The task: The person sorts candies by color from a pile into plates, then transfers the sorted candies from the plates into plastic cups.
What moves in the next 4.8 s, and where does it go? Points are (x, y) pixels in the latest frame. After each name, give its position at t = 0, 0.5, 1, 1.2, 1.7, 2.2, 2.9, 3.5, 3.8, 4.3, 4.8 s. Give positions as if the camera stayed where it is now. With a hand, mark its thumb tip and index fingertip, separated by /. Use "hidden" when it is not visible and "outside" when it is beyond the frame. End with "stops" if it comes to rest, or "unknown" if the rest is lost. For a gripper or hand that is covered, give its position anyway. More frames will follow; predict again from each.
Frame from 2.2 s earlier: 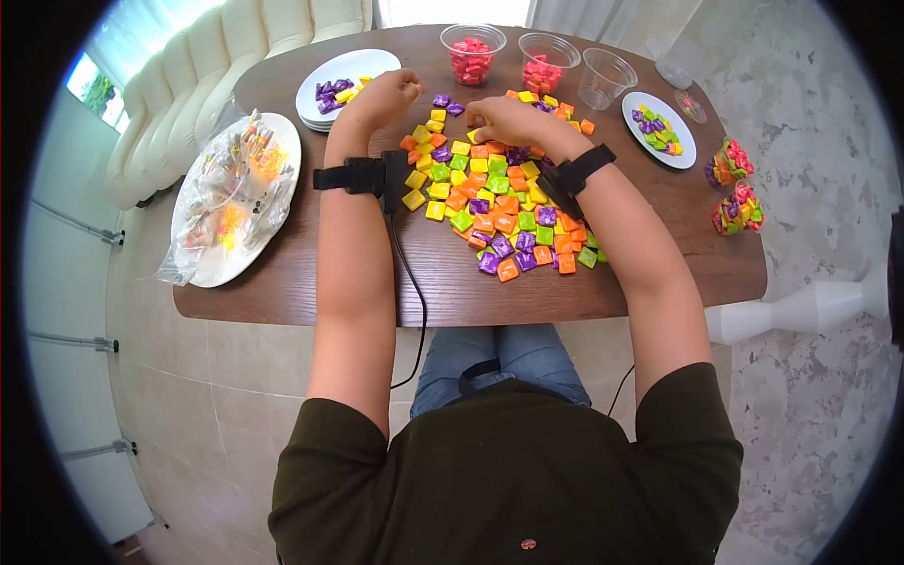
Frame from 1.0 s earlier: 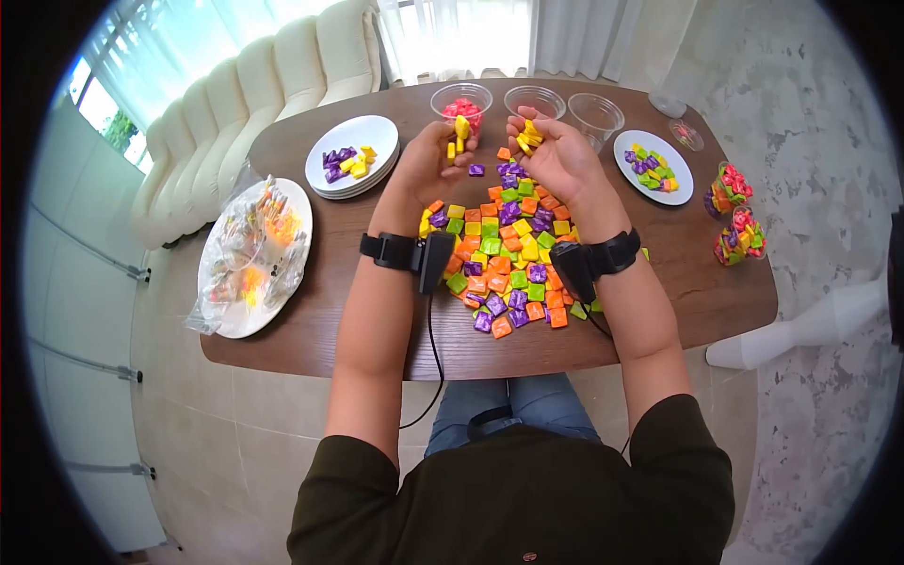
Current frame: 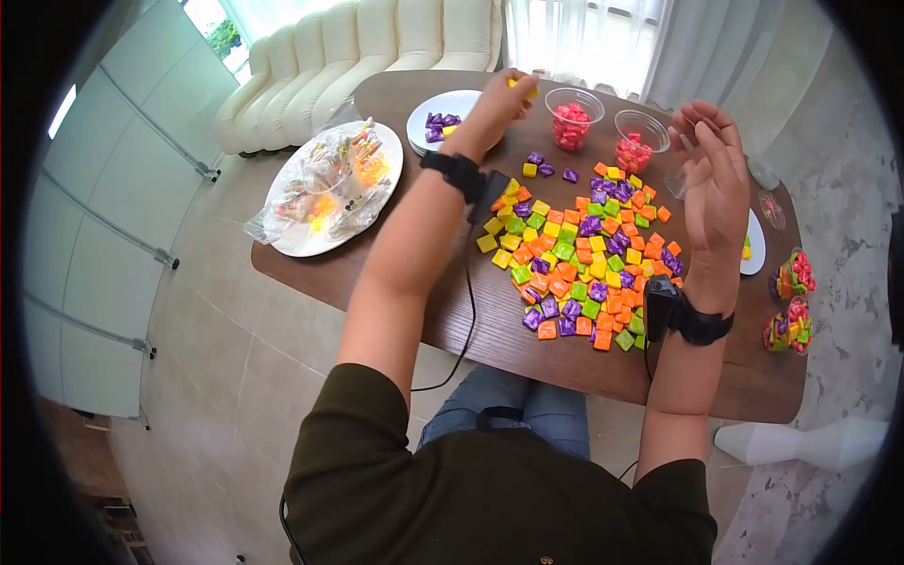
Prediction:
handful of yellow candies: (523, 89) (470, 120) stops
handful of orange, green and yellow candies: hidden hidden hidden hidden hidden hidden (587, 146) hidden hidden hidden (599, 176)
left hand: (537, 81)/(534, 86) (485, 105)/(475, 98) (537, 124)/(532, 112) (566, 198)/(571, 182) (567, 241)/(582, 220) (573, 235)/(576, 221) (582, 114)/(599, 131) (570, 217)/(577, 201) (569, 217)/(577, 200) (572, 219)/(566, 208) (608, 147)/(611, 164)
right hand: (705, 126)/(697, 105) (712, 133)/(700, 109) (643, 158)/(635, 147) (609, 206)/(607, 191) (612, 251)/(598, 219) (644, 241)/(643, 224) (660, 254)/(660, 239) (649, 237)/(657, 232) (638, 245)/(648, 241) (634, 245)/(644, 236) (629, 237)/(630, 224)

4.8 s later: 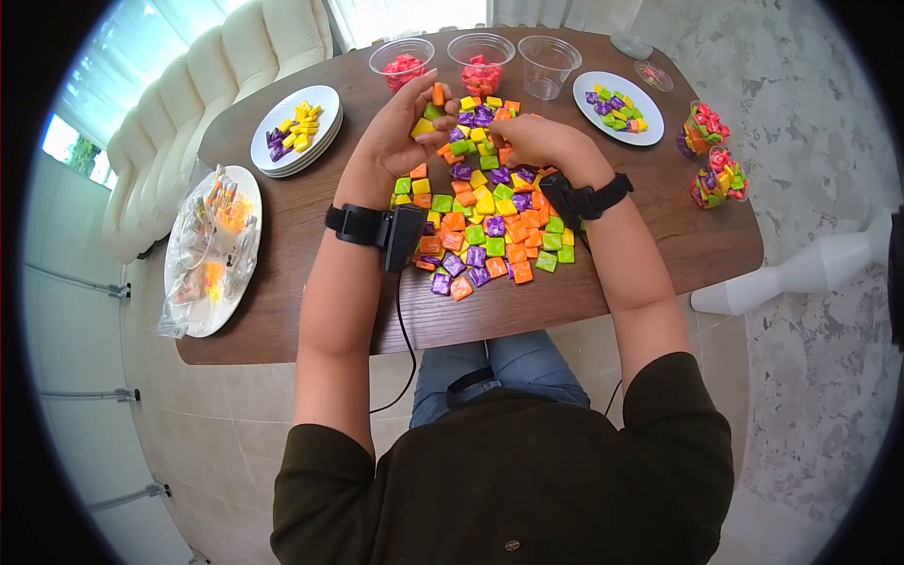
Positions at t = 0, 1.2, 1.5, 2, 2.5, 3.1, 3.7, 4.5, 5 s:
white plate with purple and yellow candies: (297, 127) (297, 127) (297, 127) (297, 127) (297, 127) (297, 127) (294, 127) (409, 159) (632, 116)
handful of yellow candies: (307, 120) (307, 120) (307, 120) (307, 120) (307, 120) (307, 120) (304, 121) (431, 145) (653, 115)
handful of orange, green and yellow candies: (431, 112) (455, 117) (500, 72) (543, 36) (545, 86) stops
left hand: (436, 79)/(447, 94) (435, 75)/(443, 78) (493, 108)/(484, 96) (280, 73)/(279, 71) (238, 114)/(238, 119) (266, 142)/(256, 138) (264, 156)/(256, 143) (240, 120)/(239, 111) (258, 114)/(257, 106)
right hand: (504, 158)/(501, 145) (462, 80)/(438, 91) (468, 86)/(439, 91) (525, 34)/(540, 36) (543, 74)/(549, 72) (346, 94)/(351, 94) (329, 121)/(340, 107) (476, 122)/(466, 118) (689, 121)/(678, 112)

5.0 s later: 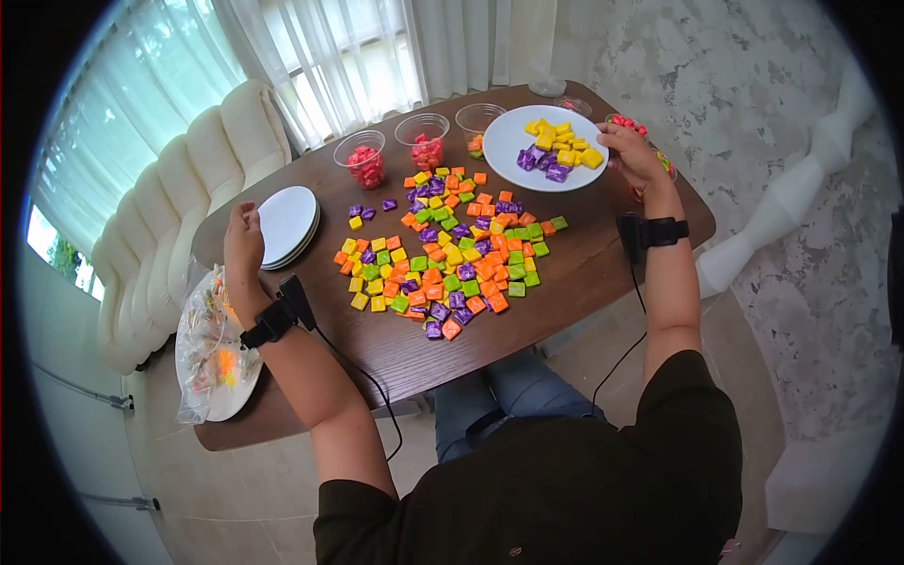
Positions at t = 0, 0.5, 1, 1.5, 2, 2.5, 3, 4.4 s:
white plate with purple and yellow candies: (545, 148) (556, 102) (502, 98) (470, 114) stops
handful of yellow candies: (561, 141) (569, 103) (512, 97) (479, 110) stops
left hand: (252, 211)/(250, 204) (258, 211)/(256, 205) (268, 224)/(261, 217) (272, 230)/(263, 225) (275, 229)/(264, 224) (362, 240)/(351, 217) (371, 259)/(364, 236) (389, 222)/(393, 208)
right hand: (597, 135)/(588, 131) (595, 113)/(590, 111) (538, 108)/(532, 106) (504, 115)/(507, 118) (524, 74)/(525, 75) (436, 227)/(419, 208) (426, 231)/(415, 219) (416, 144)/(410, 147)

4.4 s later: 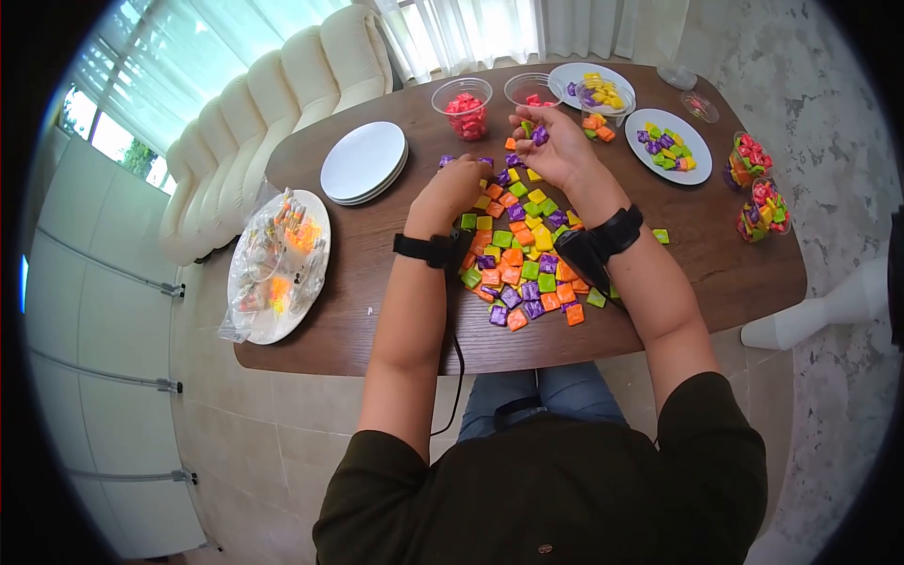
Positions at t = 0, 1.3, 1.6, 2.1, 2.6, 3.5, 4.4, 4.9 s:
handful of mostly yellow and orange candies: (534, 133) (518, 146) (500, 153) (512, 140) (505, 148) (498, 160) (505, 130) (485, 163)
left hand: (481, 185)/(488, 170) (468, 186)/(469, 173) (478, 150)/(476, 138) (452, 205)/(447, 192) (472, 159)/(472, 149) (480, 150)/(475, 137) (485, 127)/(505, 126) (478, 120)/(494, 118)
right hand: (527, 108)/(519, 110) (510, 123)/(502, 126) (498, 132)/(490, 136) (507, 124)/(497, 125) (501, 127)/(493, 133) (493, 135)/(486, 144) (489, 126)/(491, 114) (476, 143)/(478, 118)

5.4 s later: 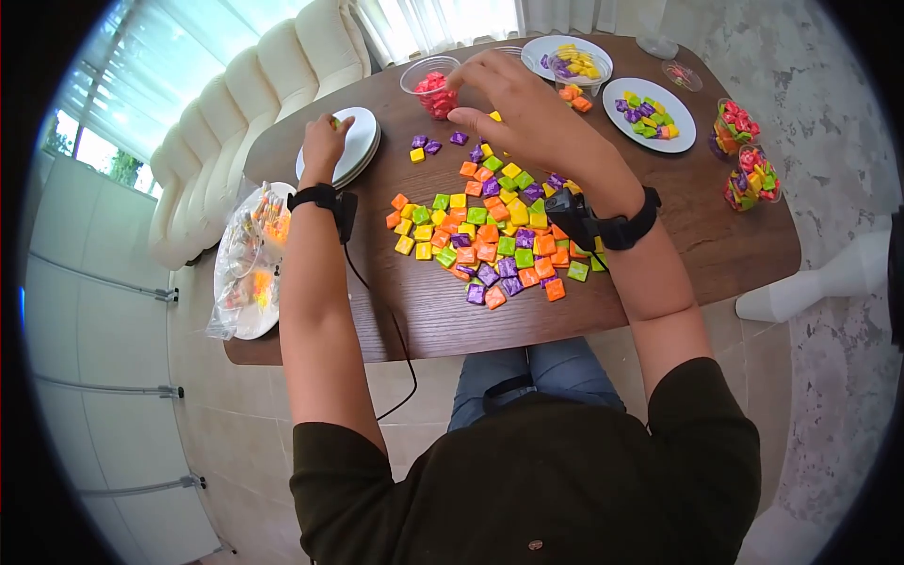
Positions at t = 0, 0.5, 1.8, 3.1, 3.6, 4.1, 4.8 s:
handful of mostly yellow and orange candies: (335, 124) hidden (327, 158) stops
left hand: (350, 116)/(332, 120) (342, 141)/(328, 138) (484, 197)/(485, 181) (481, 172)/(477, 157) (477, 195)/(477, 177) (474, 179)/(477, 163) (477, 136)/(505, 141)
right hand: (457, 116)/(458, 88) (465, 130)/(464, 100) (523, 176)/(520, 165) (511, 162)/(509, 148) (515, 182)/(509, 168) (540, 167)/(527, 150) (510, 146)/(505, 127)

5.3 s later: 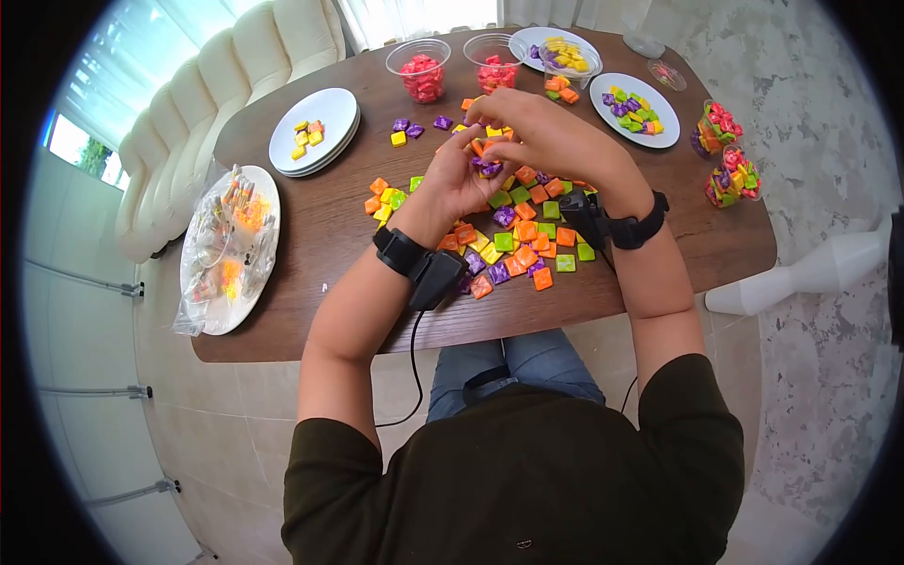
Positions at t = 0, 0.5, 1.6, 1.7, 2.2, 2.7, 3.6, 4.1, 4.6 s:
handful of orange, purple and green candies: (486, 157) (355, 90) (320, 121) stops
handful of orange and purple candies: hidden hidden hidden hidden hidden hidden hidden (504, 134) (432, 115)
left hand: (480, 123)/(504, 132) (368, 72)/(369, 80) (463, 160)/(466, 137) (488, 182)/(500, 158) (492, 196)/(502, 178) (504, 221)/(506, 200) (501, 158)/(499, 144) (486, 113)/(507, 117) (429, 86)/(433, 88)
right hand: (489, 148)/(478, 116) (516, 116)/(510, 85) (556, 168)/(548, 141) (552, 174)/(544, 148) (578, 175)/(567, 158) (565, 197)/(551, 178) (536, 200)/(529, 180) (518, 148)/(509, 123) (488, 105)/(490, 83)

